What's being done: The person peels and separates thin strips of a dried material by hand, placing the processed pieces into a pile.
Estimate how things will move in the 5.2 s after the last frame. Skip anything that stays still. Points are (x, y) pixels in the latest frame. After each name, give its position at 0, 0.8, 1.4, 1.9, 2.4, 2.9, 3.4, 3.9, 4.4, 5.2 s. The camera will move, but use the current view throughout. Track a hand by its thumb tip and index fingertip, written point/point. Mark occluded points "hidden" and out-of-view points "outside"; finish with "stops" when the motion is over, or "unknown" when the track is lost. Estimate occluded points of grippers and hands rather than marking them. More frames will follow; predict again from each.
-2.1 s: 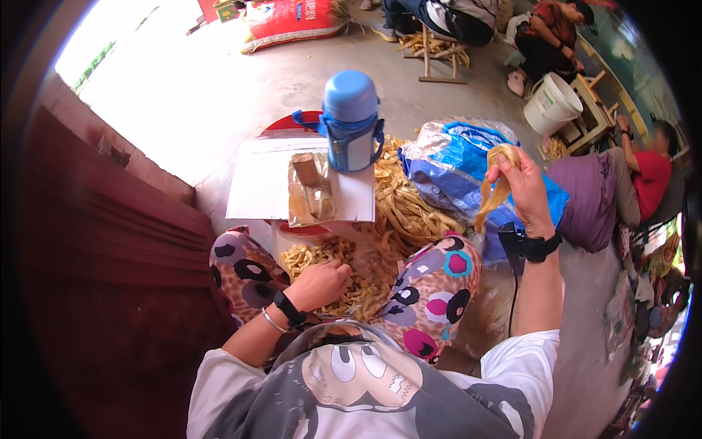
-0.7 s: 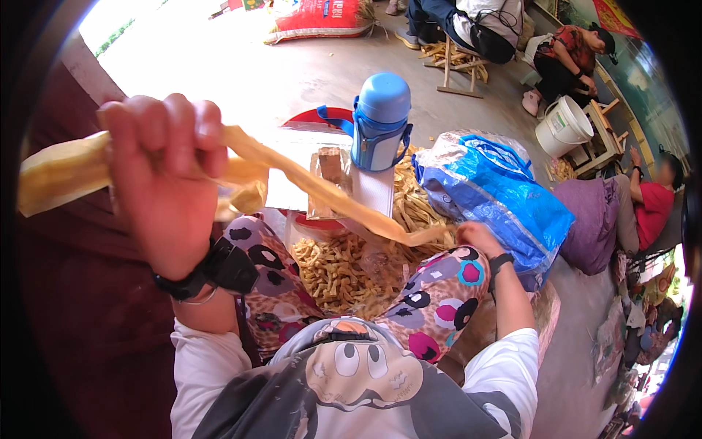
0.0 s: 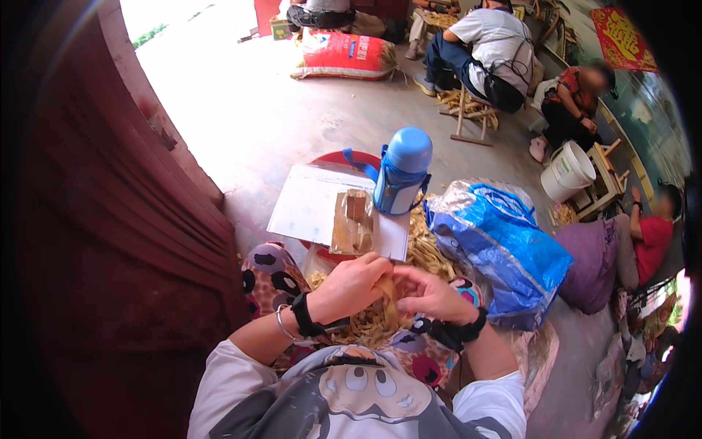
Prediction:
long yellow dried strip: (388, 292) (358, 283) (371, 267) (368, 277) (369, 274) (365, 286) (359, 287) (361, 288) (361, 284) (362, 299)
left hand: (381, 288)/(383, 277) (343, 274)/(349, 263) (355, 285)/(357, 282) (360, 284)/(367, 271) (356, 275)/(367, 264) (349, 290)/(350, 282) (350, 290)/(351, 283) (354, 290)/(353, 281) (358, 295)/(351, 292) (338, 306)/(333, 312)
right hand: (404, 296)/(394, 279) (369, 296)/(363, 299) (379, 282)/(363, 269) (367, 284)/(364, 280) (366, 281)/(368, 270) (383, 271)/(376, 274) (358, 293)/(356, 285) (365, 292)/(360, 285) (366, 290)/(356, 283) (386, 285)/(384, 291)

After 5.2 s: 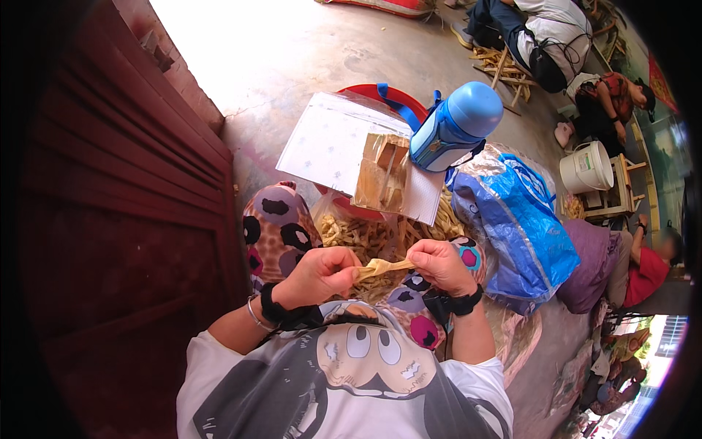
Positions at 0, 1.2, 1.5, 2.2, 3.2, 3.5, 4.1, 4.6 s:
long yellow dried strip: (384, 267) (395, 183) (414, 195) (374, 251) (375, 250) (384, 249) (384, 257) (385, 247)
left hand: (356, 273)/(349, 280) (370, 187)/(371, 181) (355, 198)/(354, 191) (371, 265)/(370, 275) (368, 253)/(367, 243) (378, 259)/(369, 251) (362, 245)/(358, 249) (365, 240)/(362, 237)
right hand: (413, 254)/(408, 259) (412, 198)/(410, 196) (422, 200)/(424, 207) (382, 259)/(375, 237) (382, 259)/(375, 250) (388, 259)/(372, 246) (405, 255)/(401, 255) (402, 244)/(397, 241)

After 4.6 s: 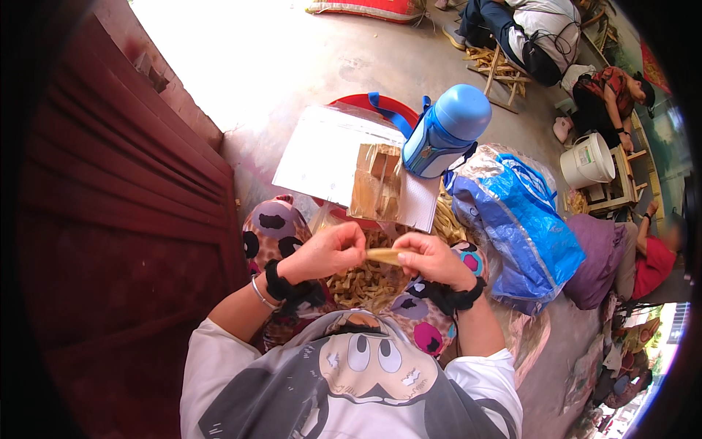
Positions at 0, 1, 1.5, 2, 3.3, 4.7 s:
long yellow dried strip: (383, 256) (384, 243) (365, 253) (395, 255) (382, 260) (379, 267)
left hand: (362, 250)/(360, 247) (358, 272)/(354, 274) (330, 234)/(343, 236) (368, 269)/(374, 266) (372, 259)/(369, 248) (358, 270)/(344, 282)
right hand: (400, 252)/(395, 250) (393, 258)/(383, 240) (397, 278)/(387, 272) (387, 264)/(386, 239) (390, 268)/(375, 256) (404, 265)/(400, 264)

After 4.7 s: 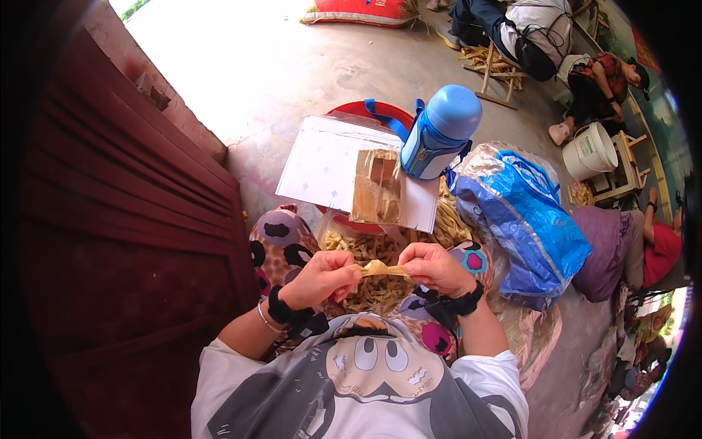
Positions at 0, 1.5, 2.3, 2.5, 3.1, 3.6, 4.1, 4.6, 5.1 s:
long yellow dried strip: (382, 270) (398, 218) (392, 251) (389, 267) (379, 274) (382, 269) (388, 268) (379, 269) (403, 197)
left hand: (361, 273)/(347, 286) (356, 230)/(360, 219) (377, 270)/(381, 262) (378, 275)/(380, 265) (371, 266)/(371, 256) (366, 272)/(356, 272) (361, 271)/(358, 276) (364, 273)/(361, 271) (355, 202)/(355, 197)
right hand: (407, 267)/(403, 266) (407, 221)/(405, 225) (389, 260)/(383, 258) (397, 254)/(386, 257) (384, 279)/(372, 273) (401, 262)/(398, 262) (409, 259)/(408, 258) (393, 260)/(391, 258) (414, 198)/(417, 200)

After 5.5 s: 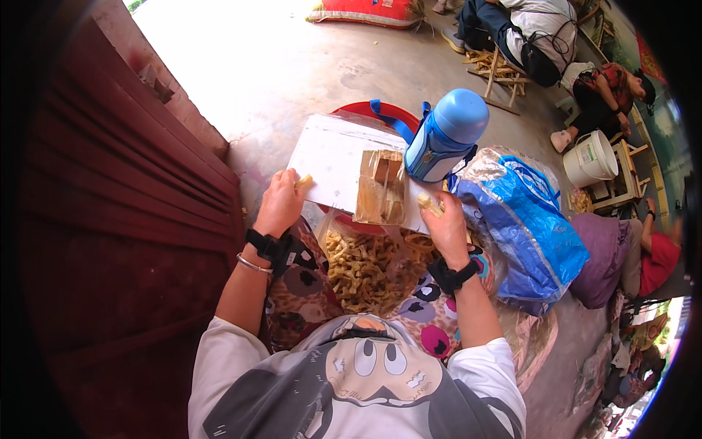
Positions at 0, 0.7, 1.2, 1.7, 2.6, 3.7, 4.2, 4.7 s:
long yellow dried strip: (431, 204) (412, 244) (373, 258) (381, 267) (389, 276) (391, 274) (385, 281) (394, 211)
left hand: (297, 188)/(297, 177) (316, 224)/(325, 207) (333, 244)/(341, 233) (362, 269)/(371, 265) (374, 278)/(375, 270) (366, 279)/(365, 279) (368, 280)/(366, 283) (366, 208)/(364, 203)
right hand: (426, 210)/(438, 195) (404, 250)/(405, 234) (393, 282)/(386, 279) (384, 277)/(377, 264) (384, 282)/(385, 264) (414, 270)/(411, 270) (401, 278)/(398, 277) (407, 210)/(410, 214)

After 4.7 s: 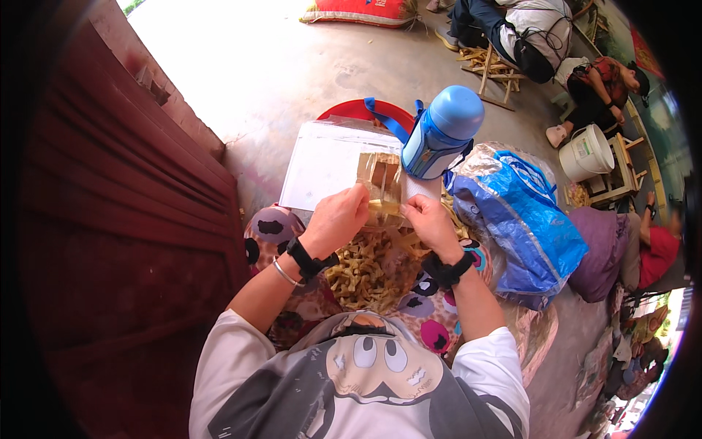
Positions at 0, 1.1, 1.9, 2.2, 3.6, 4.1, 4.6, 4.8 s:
long yellow dried strip: (391, 207) (386, 259) (375, 257) (381, 266) (384, 265) (394, 204) (369, 247) (374, 256)
left hand: (363, 204)/(361, 200) (362, 260)/(366, 262) (367, 259)/(369, 251) (372, 272)/(371, 265) (370, 262)/(366, 263) (358, 210)/(354, 206) (341, 232)/(346, 223) (365, 288)/(360, 295)
right hand: (404, 206)/(407, 211) (384, 274)/(382, 261) (378, 265)/(377, 253) (386, 273)/(373, 265) (399, 258)/(397, 257) (406, 200)/(410, 201) (391, 271)/(381, 263) (383, 274)/(370, 254)

